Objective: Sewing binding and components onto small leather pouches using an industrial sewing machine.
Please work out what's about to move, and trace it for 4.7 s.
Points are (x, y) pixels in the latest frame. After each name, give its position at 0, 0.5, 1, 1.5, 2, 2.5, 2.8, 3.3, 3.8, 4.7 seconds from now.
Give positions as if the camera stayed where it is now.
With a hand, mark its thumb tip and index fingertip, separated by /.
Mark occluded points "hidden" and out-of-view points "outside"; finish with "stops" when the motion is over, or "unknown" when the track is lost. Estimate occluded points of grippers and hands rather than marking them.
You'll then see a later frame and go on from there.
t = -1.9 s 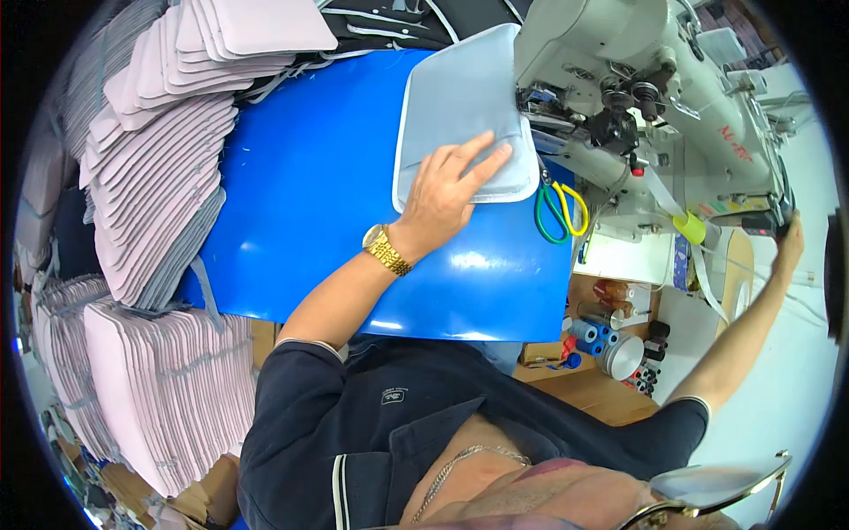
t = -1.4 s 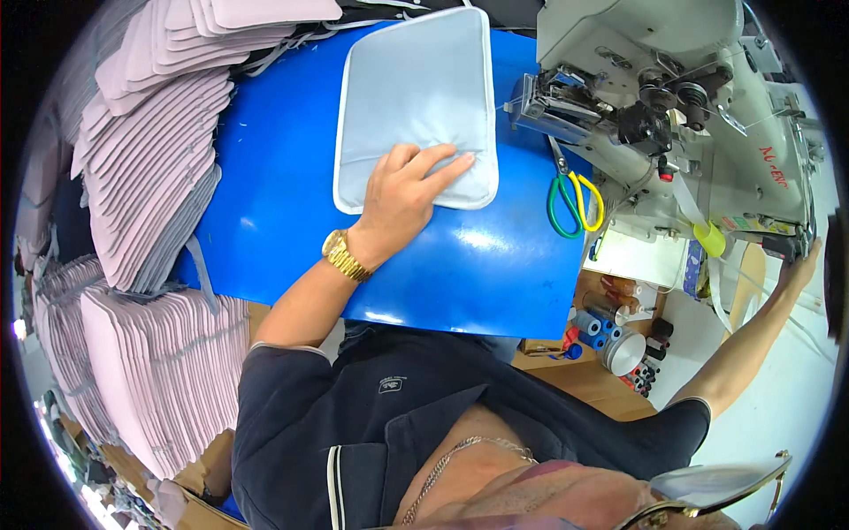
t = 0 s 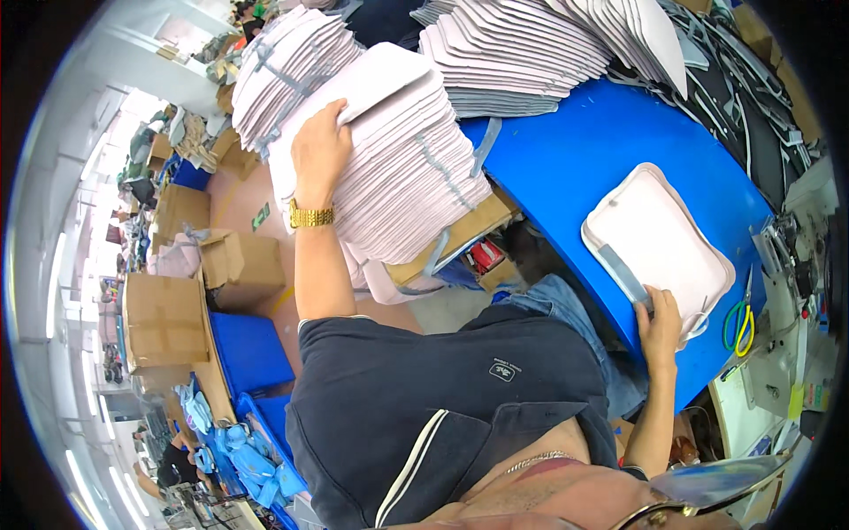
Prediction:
grey and pink zippered pouch body: (659, 249) (666, 260) (660, 286) (631, 260) (683, 271) (693, 289) (690, 288) (692, 290) (700, 298) (709, 310)
pink panel with grey lining: (342, 106) (550, 13) (676, 215) (666, 220) (698, 251) (710, 261) (709, 259) (710, 263) (715, 275) (721, 283)
left hand: (348, 123)/(341, 105) (518, 52)/(520, 67) (669, 226)/(669, 235) (629, 294)/(635, 286) (674, 241)/(681, 233) (694, 259)/(699, 250) (694, 256)/(696, 245) (700, 259)/(704, 245) (698, 253)/(702, 247) (698, 245)/(706, 240)
right hand: (640, 307)/(649, 286) (646, 303)/(655, 288) (676, 281)/(687, 265) (683, 277)/(685, 267) (725, 297)/(728, 287) (716, 314)/(727, 315) (715, 308)/(725, 313) (718, 313)/(726, 324) (722, 339)/(733, 331) (733, 355)/(740, 328)

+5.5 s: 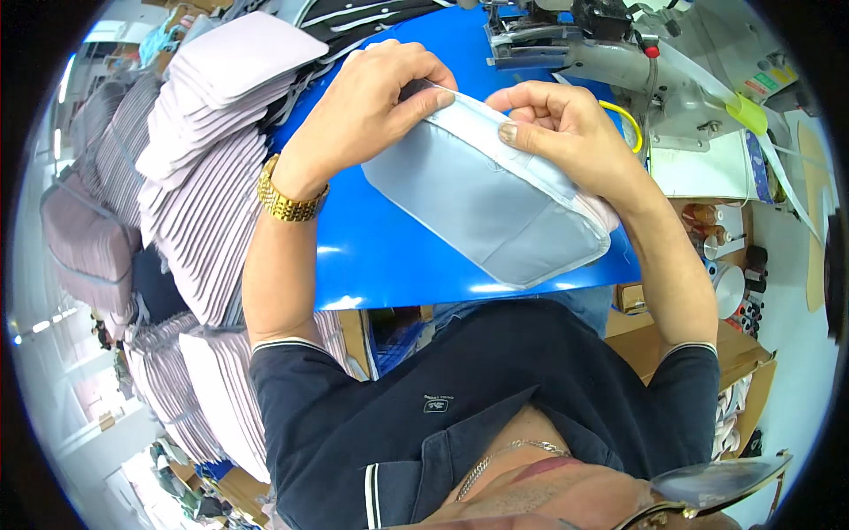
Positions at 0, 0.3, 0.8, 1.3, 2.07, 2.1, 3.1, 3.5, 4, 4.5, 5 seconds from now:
grey and pink zippered pouch body: (484, 192) (486, 139) (487, 123) (467, 99) (451, 64) (449, 58) (449, 49) (437, 43) (403, 99) (494, 136) (477, 82)
left hand: (450, 98)/(443, 89) (465, 53)/(466, 42) (465, 18)/(482, 5) outside (457, 85)/(448, 76) (454, 80)/(446, 72) (480, 103)/(497, 81) (486, 76)/(502, 52) (507, 58)/(501, 46) (501, 85)/(503, 64) (507, 144)/(511, 112)
right hand: (501, 134)/(492, 127) (512, 88)/(495, 77) (519, 69)/(507, 59) (507, 69)/(501, 61) (490, 92)/(504, 92) (488, 91)/(504, 93) (468, 87)/(466, 117) (470, 76)/(467, 104) (485, 74)/(485, 103) (515, 109)/(528, 114) (517, 142)/(532, 164)

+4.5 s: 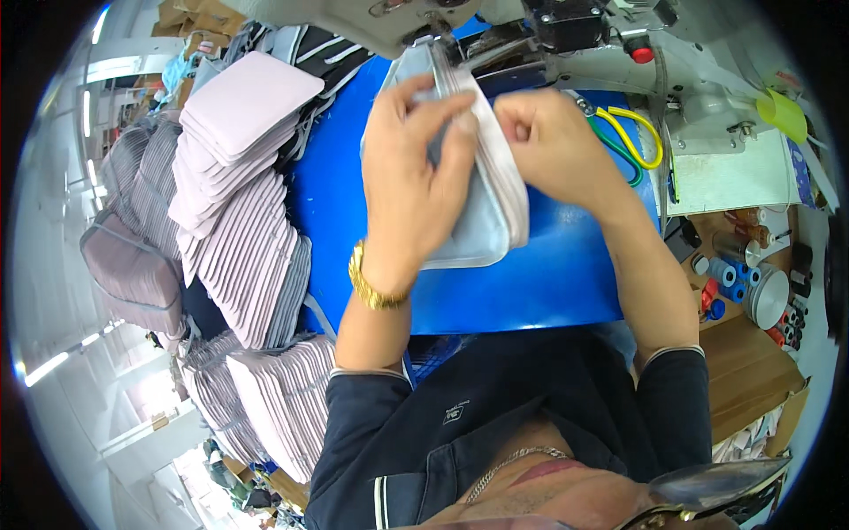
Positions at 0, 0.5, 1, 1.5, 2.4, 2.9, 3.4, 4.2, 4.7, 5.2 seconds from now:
grey and pink zippered pouch body: (471, 185) (438, 132) (411, 89) (405, 101) (403, 87) (362, 137) (471, 227) (472, 197) (449, 154) (429, 92)
pink panel with grey lining: hidden hidden hidden (469, 132) (483, 96) (513, 161) (539, 235) (551, 247) (528, 210) (490, 163)
left hand: (465, 130)/(467, 101) (477, 200)/(478, 163) (457, 117)/(460, 95) (440, 137)/(435, 101) (458, 131)/(474, 104) (464, 92)/(465, 77) (464, 97)/(465, 82) (508, 325)/(528, 299) (483, 250)/(501, 225) (461, 156)/(471, 136)
right hand: (497, 144)/(514, 147) (496, 190)/(518, 209) (483, 121)/(502, 146) (461, 109)/(522, 129) (452, 124)/(451, 144) (461, 107)/(465, 133) (482, 108)/(491, 104) (484, 114)/(473, 88) (493, 131)/(487, 102) (478, 112)/(468, 97)

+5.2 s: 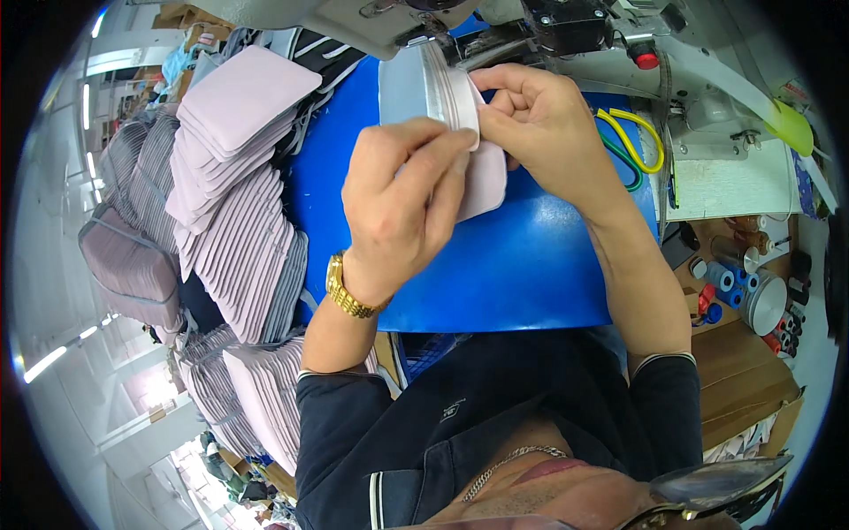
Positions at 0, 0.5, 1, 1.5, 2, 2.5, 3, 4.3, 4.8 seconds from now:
grey and pink zippered pouch body: (424, 93) (414, 77) (402, 78) (401, 76) (375, 78) (461, 209) (452, 182) (400, 85) (395, 84)
pink panel with grey lining: (486, 166) (479, 127) (471, 89) (471, 95) (468, 84) (523, 224) (512, 196) (478, 102) (472, 99)
left hand: (456, 158)/(466, 139) (456, 100)/(453, 84) (430, 136)/(423, 99) (432, 140)/(453, 106) (453, 103)/(463, 77) (461, 101)/(459, 82) (454, 110)/(459, 82) (463, 127)/(444, 105) (433, 144)/(446, 108)
right hand: (475, 113)/(465, 98) (481, 108)/(479, 96) (449, 140)/(429, 105) (434, 124)/(431, 149) (453, 107)/(445, 142) (480, 118)/(500, 144) (487, 148)/(519, 161) (444, 137)/(441, 157) (444, 122)/(441, 155)

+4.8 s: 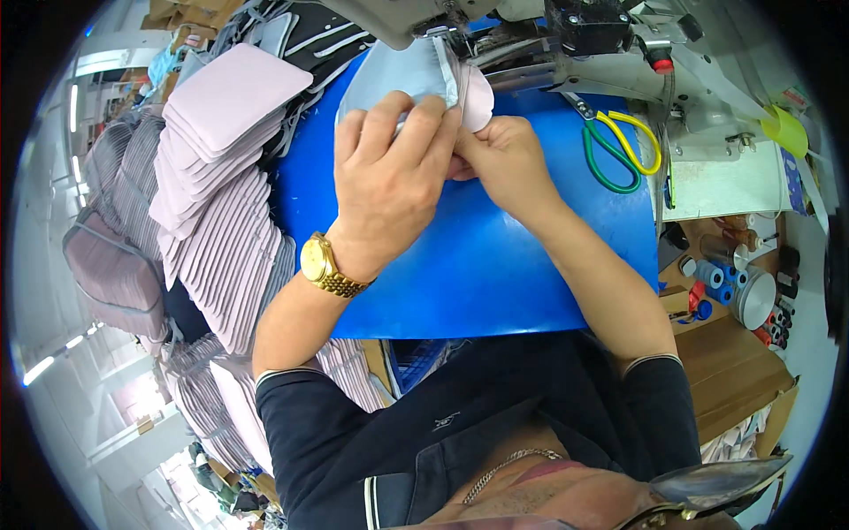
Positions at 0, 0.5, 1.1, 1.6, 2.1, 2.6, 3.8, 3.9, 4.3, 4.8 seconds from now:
grey and pink zippered pouch body: (398, 79) (377, 79) (462, 237) (480, 222) (475, 210) (478, 181) (443, 121) (435, 109) (418, 100) (413, 108)
left hand: (437, 143)/(453, 105) (455, 111)/(470, 80) (469, 92)/(466, 75) (462, 90)/(456, 70) (430, 45)/(440, 51) (374, 58)/(386, 56) (446, 42)/(445, 76) (458, 55)/(448, 90) (475, 76)/(460, 104) (464, 95)/(440, 126)
right hand: (446, 121)/(440, 155) (452, 112)/(446, 148) (473, 100)/(482, 132) (487, 100)/(508, 124) (478, 135)/(505, 159) (656, 67)/(651, 92) (795, 136)/(781, 119) unknown

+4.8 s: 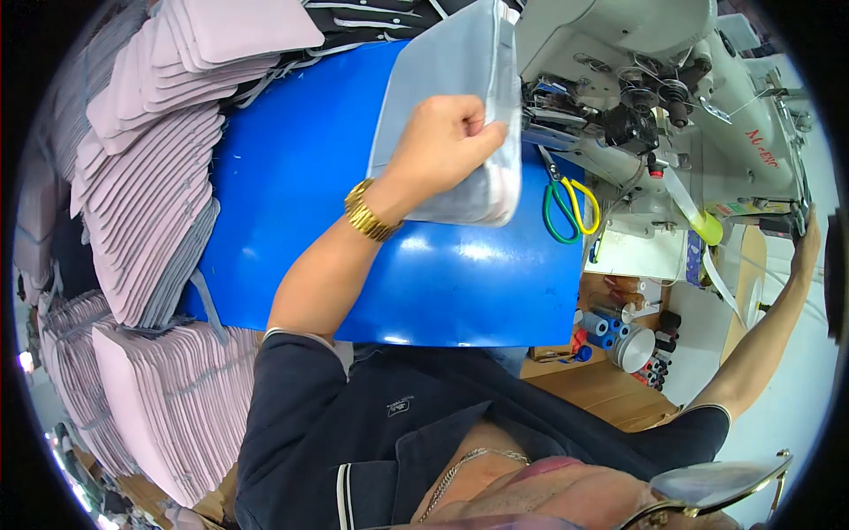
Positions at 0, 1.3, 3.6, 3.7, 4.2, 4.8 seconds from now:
pink zipper gusset loop: hidden hidden (425, 269) (409, 267) (457, 258) (471, 322)
left hand: (502, 128)/(464, 142) (423, 26)/(412, 16) (377, 290)/(380, 267) (339, 292)/(328, 272) (379, 310)/(390, 290) (362, 295)/(369, 303)
right hand: (798, 214)/(794, 205) (680, 407)/(683, 397) (569, 258)/(572, 220) (503, 274)/(501, 245) (375, 311)/(389, 286) (628, 277)/(616, 297)

